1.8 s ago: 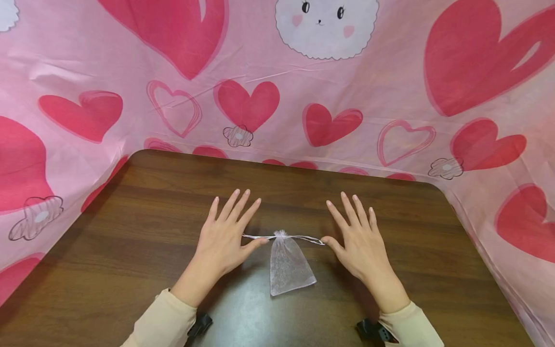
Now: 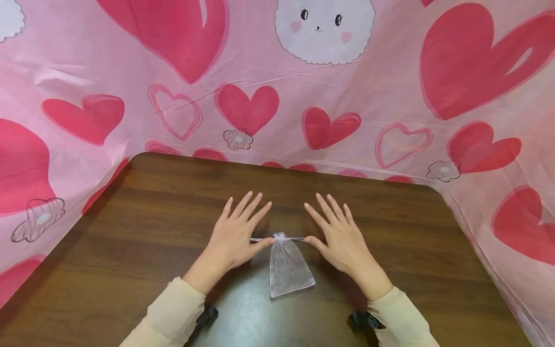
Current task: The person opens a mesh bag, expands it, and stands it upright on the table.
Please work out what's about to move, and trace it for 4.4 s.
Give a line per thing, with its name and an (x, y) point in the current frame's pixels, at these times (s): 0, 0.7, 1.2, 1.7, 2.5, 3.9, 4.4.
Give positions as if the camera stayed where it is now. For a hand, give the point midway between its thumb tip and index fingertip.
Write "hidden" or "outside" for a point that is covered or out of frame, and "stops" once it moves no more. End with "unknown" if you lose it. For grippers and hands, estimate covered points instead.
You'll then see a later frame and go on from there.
left hand: (272, 223) (275, 226) (276, 226) (275, 232) (277, 244) (284, 242) (284, 239)
right hand: (306, 224) (295, 226) (290, 230) (287, 235) (282, 241) (292, 248) (294, 240)

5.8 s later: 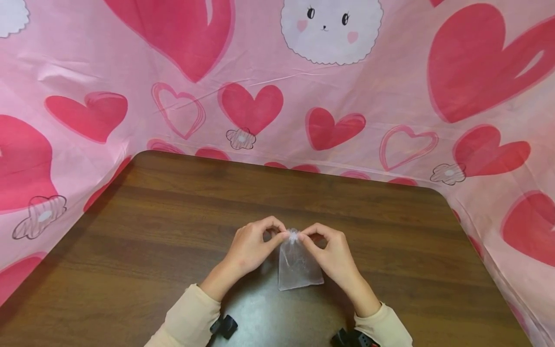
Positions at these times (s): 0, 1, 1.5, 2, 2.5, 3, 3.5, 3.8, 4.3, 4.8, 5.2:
white mesh drawstring bag: (297, 262) (300, 261) (299, 258) (297, 254) (297, 253) (298, 252) (296, 251) (294, 252) (291, 253) (290, 254) (289, 257)
left hand: (286, 237) (285, 236) (283, 234) (280, 231) (280, 230) (279, 229) (277, 228) (276, 227) (275, 227) stops
right hand: (299, 239) (303, 238) (303, 238) (305, 236) (308, 234) (310, 233) (314, 233) (314, 234) (314, 236) stops

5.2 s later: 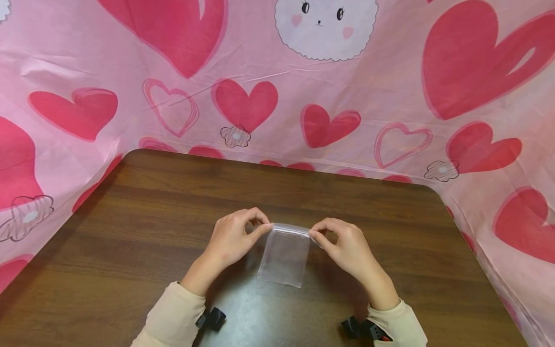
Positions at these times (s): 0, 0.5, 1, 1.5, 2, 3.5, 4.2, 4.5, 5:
white mesh drawstring bag: (285, 255) (287, 261) (289, 264) (287, 261) (285, 251) (286, 235) (291, 225) (289, 221) (287, 218)
right hand: (311, 237) (312, 240) (312, 242) (312, 240) (314, 236) (303, 236) (309, 227) (306, 227) (298, 234)

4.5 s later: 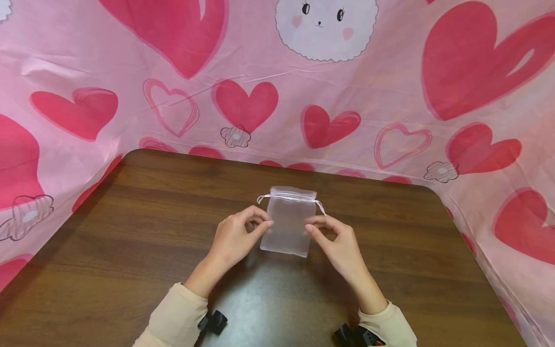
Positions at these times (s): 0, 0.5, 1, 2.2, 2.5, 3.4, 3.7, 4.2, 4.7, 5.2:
white mesh drawstring bag: (289, 222) (287, 218) (288, 215) (288, 232) (286, 228) (290, 242) (289, 241) (287, 241) (291, 242) (291, 246)
left hand: (270, 224) (268, 218) (267, 218) (272, 224) (269, 222) (275, 229) (276, 229) (278, 233) (278, 236) (284, 238)
right hand: (306, 227) (298, 234) (301, 233) (308, 228) (313, 226) (308, 230) (305, 233) (301, 234) (300, 237) (299, 239)

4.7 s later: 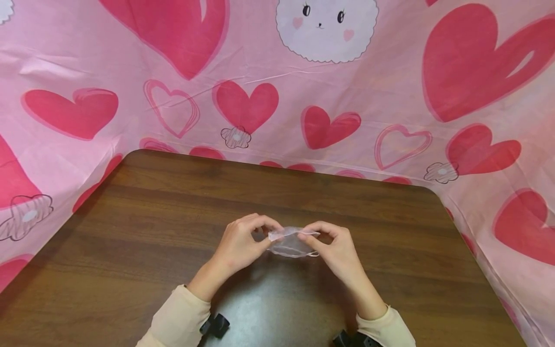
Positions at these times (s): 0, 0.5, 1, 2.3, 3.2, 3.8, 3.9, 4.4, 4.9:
white mesh drawstring bag: (291, 243) (291, 247) (287, 244) (291, 248) (282, 228) (287, 235) (288, 234) stops

